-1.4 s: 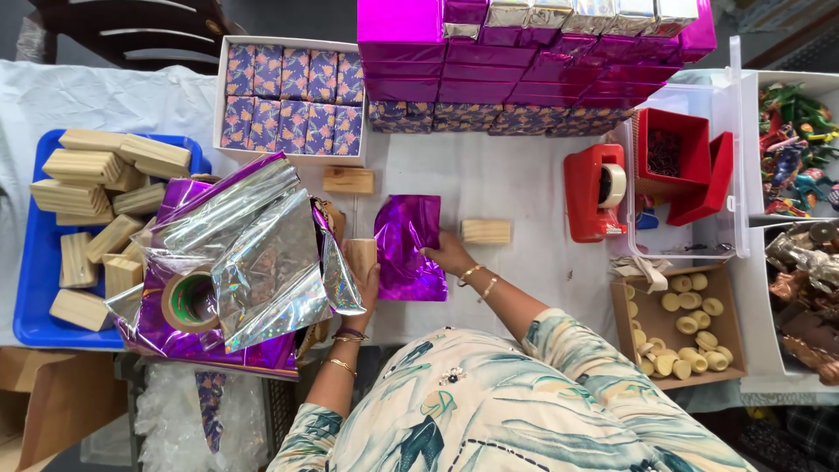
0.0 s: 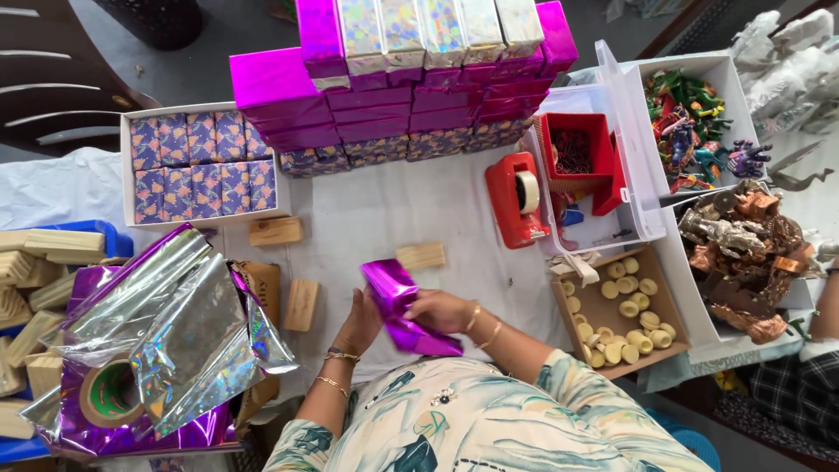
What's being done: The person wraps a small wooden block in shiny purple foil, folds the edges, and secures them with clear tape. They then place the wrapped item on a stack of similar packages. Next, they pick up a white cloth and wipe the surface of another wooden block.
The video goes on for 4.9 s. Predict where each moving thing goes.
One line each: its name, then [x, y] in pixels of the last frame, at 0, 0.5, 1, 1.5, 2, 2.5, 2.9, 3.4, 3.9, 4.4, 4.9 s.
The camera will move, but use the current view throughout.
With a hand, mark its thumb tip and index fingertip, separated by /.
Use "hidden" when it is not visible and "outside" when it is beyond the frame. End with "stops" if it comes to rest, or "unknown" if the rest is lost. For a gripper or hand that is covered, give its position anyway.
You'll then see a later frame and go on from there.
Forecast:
purple and silver foil sheet: [404, 309] [418, 302] [390, 288] [398, 280] [414, 250] [422, 251] [416, 243] [409, 245] [407, 248] [413, 256] [423, 258]
pale wooden block: [422, 256] [422, 256] [425, 255] [468, 252] [414, 273] [423, 273] [415, 267] [413, 268] [412, 270] [415, 275] hidden
left hand: [357, 289]/[387, 280] [382, 305]/[379, 291] [366, 309]/[359, 290] [376, 297]/[366, 270] [382, 281]/[382, 249] [409, 296]/[409, 276] [396, 271]/[391, 266] [394, 276]/[388, 271] [399, 282]/[393, 271] stops
right hand: [407, 315]/[393, 302] [422, 290]/[412, 279] [438, 277]/[430, 240] [472, 272]/[480, 245] [432, 283]/[422, 256] [461, 315]/[442, 262] [442, 282]/[439, 259] [440, 283]/[438, 263] [432, 273]/[438, 270] [434, 275]/[438, 274] [456, 257]/[458, 257]

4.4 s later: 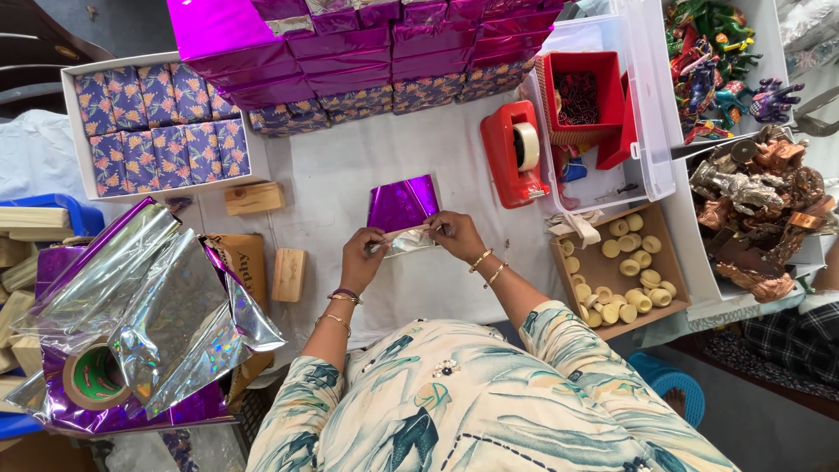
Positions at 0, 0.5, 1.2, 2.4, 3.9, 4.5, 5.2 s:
piece of clear tape: hidden hidden hidden [544, 187] [543, 200] [405, 234] hidden
right hand: [426, 234]/[431, 232] [450, 213]/[453, 213] [536, 190]/[537, 182] [542, 190]/[564, 177] [532, 196]/[548, 202] [418, 237]/[414, 233] [410, 230]/[400, 216]

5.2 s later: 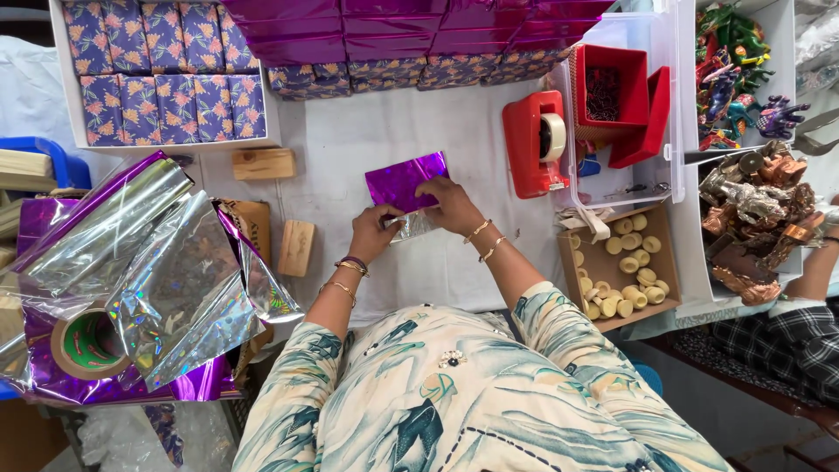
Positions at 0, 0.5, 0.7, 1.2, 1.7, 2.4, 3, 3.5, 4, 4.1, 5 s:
purple and silver foil sheet: [408, 193] [409, 195] [412, 194] [428, 204] [430, 223] [430, 231] [423, 206] [429, 199] [432, 191] stops
left hand: [401, 223]/[400, 214] [402, 223]/[400, 214] [403, 223]/[401, 213] [401, 186]/[378, 162] [394, 221]/[399, 203] [403, 244]/[412, 232] [406, 202]/[407, 200] [411, 216]/[415, 203] [407, 217]/[418, 200] stops
right hand: [428, 209]/[419, 194] [425, 231]/[424, 214] [424, 243]/[423, 214] [450, 183]/[458, 165] [468, 211]/[463, 202] [444, 250]/[436, 230] [440, 216]/[439, 200] [447, 205]/[440, 199] [469, 196]/[469, 195] [523, 179]/[525, 178] [564, 159]/[560, 162]

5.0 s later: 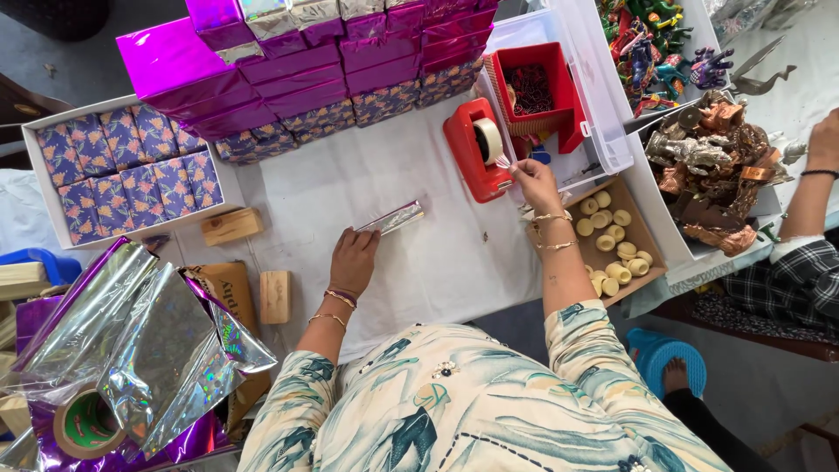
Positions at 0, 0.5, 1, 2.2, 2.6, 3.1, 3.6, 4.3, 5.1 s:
piece of clear tape: [503, 163] [510, 183] [519, 192] [447, 231] [395, 222] [393, 220] hidden hidden hidden
right hand: [511, 166]/[509, 169] [510, 180]/[530, 165] [510, 191]/[528, 186] [440, 231]/[454, 224] [392, 223]/[406, 215] [389, 224]/[401, 213] [387, 224]/[408, 214] [404, 221]/[401, 208] [387, 226]/[397, 216]

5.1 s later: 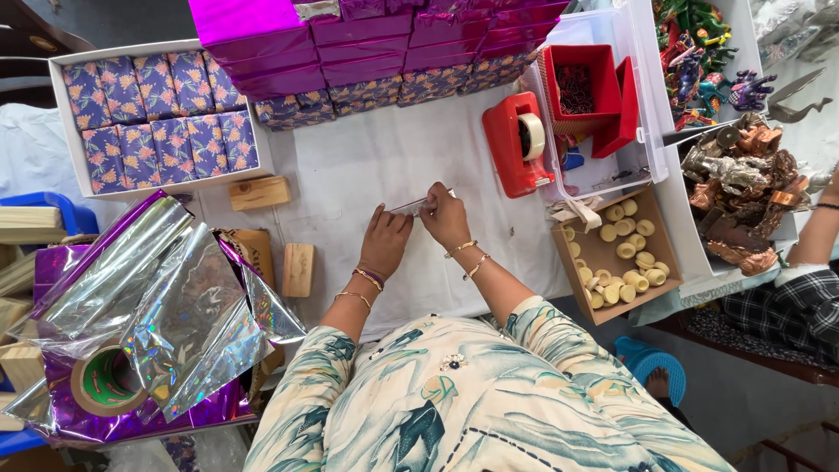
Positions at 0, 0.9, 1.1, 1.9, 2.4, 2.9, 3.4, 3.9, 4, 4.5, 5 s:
purple and silver foil sheet: [416, 206] [423, 204] [422, 203] [402, 213] [413, 214] [440, 219] [436, 217] [445, 216] [445, 215] [439, 216] [436, 216]
left hand: [400, 230]/[410, 215] [401, 230]/[409, 214] [400, 230]/[409, 214] [380, 232]/[356, 199] [426, 222]/[419, 199] [438, 215]/[439, 206] [434, 219]/[417, 198] [435, 221]/[421, 201] [434, 218]/[423, 199] [420, 214]/[411, 195] [431, 216]/[420, 198]
right hand: [421, 208]/[433, 200] [447, 238]/[426, 205] [443, 236]/[441, 196] [419, 219]/[412, 198] [425, 230]/[430, 204] [436, 231]/[441, 203] [446, 216]/[444, 202] [444, 216]/[458, 204] [444, 216]/[458, 208] stops

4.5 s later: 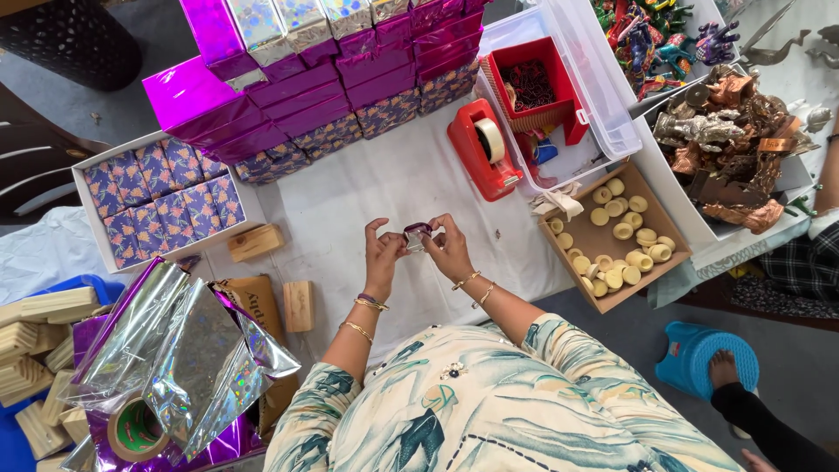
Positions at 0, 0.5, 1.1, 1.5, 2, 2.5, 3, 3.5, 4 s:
left hand: [398, 238]/[387, 222] [408, 238]/[397, 223] [408, 240]/[408, 229] [409, 241]/[398, 220] [408, 240]/[401, 224] [404, 245]/[407, 240] [403, 259]/[410, 248] stops
right hand: [421, 235]/[433, 228] [419, 237]/[429, 231] [420, 239]/[420, 209] [422, 235]/[429, 225] [423, 239]/[419, 233] [423, 243]/[416, 235] [432, 247]/[415, 243] [436, 249]/[423, 247] [512, 164]/[515, 160]

